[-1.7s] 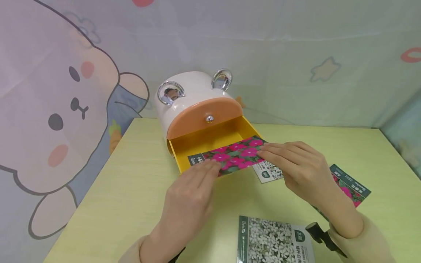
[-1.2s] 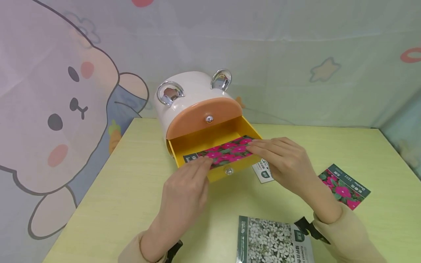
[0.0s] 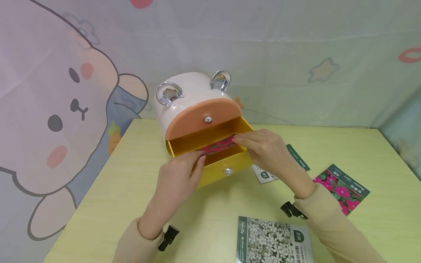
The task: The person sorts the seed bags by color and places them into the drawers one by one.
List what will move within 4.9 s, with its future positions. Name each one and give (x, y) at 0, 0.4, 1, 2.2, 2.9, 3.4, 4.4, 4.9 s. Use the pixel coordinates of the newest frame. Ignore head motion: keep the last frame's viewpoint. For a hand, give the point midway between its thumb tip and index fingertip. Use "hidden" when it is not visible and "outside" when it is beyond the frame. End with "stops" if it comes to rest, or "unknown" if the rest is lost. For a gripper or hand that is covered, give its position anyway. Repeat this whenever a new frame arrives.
left hand: (204, 157) (202, 156) (202, 153) (208, 158) (225, 168) (238, 179) (268, 200) (287, 220)
right hand: (235, 142) (235, 139) (232, 141) (236, 143) (249, 154) (260, 165) (289, 192) (304, 203)

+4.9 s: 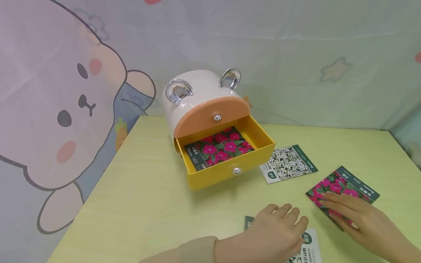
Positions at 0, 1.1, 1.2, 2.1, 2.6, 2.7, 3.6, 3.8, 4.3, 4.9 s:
left hand: (297, 222) (323, 232) (324, 230) (336, 218) (338, 213) (337, 211) (336, 215) (337, 218) (338, 209) (343, 198)
right hand: (313, 205) (344, 207) (344, 203) (342, 195) (342, 195) (342, 195) (338, 198) (341, 199) (346, 201) (354, 192)

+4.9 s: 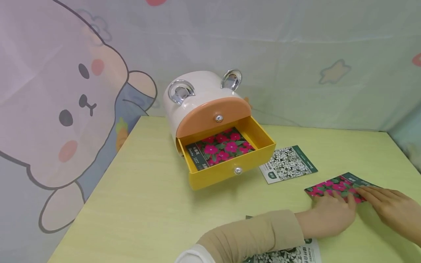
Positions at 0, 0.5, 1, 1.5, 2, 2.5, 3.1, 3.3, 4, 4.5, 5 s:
pink flower seed packet: (342, 189) (345, 186) (346, 189) (344, 189) (335, 185) (325, 179) (309, 169) (300, 167) (266, 164) (244, 159) (234, 153)
left hand: (342, 198) (340, 190) (328, 191) (329, 187) (317, 184) (307, 179) (283, 174) (274, 173) (247, 174) (229, 169) (220, 161)
right hand: (353, 192) (363, 191) (370, 194) (372, 191) (365, 188) (366, 182) (347, 170) (340, 165) (307, 159) (282, 151) (265, 147)

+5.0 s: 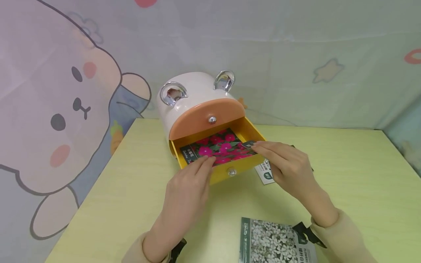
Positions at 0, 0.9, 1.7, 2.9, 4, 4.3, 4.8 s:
pink flower seed packet: (228, 154) (220, 148) (216, 149) stops
left hand: (213, 162) (209, 153) (208, 151) (180, 135) (178, 120) (178, 117) (179, 116)
right hand: (259, 148) (241, 140) (239, 140) (249, 160) (231, 174) (229, 173) (227, 173)

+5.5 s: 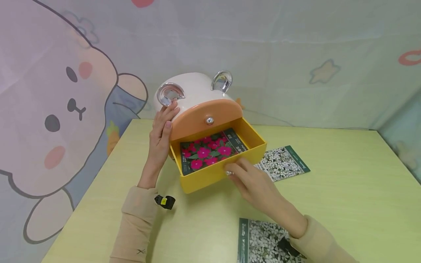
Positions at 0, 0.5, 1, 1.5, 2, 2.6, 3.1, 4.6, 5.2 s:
yellow drawer: (218, 154) (216, 152) (214, 150) (212, 147) (210, 144) (208, 142) (207, 140) stops
right hand: (224, 172) (222, 168) (219, 164) (215, 157) (212, 151) (210, 146) (208, 143) (210, 148) (209, 157)

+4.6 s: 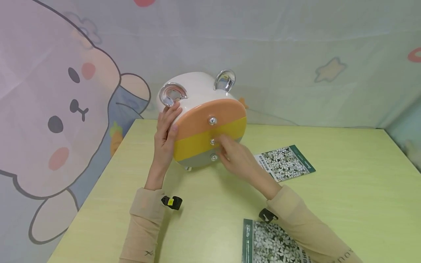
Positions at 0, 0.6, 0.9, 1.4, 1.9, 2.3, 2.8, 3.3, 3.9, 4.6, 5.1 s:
gray-green drawer: (207, 157) (207, 157) (206, 157) (206, 157) (206, 157) (207, 157) (208, 156) (212, 158) (215, 161) (218, 164) (219, 165)
right hand: (214, 148) (212, 157) (210, 158) (210, 157) (210, 157) (211, 157) (212, 158) (216, 163) (219, 171) (223, 178) (225, 181)

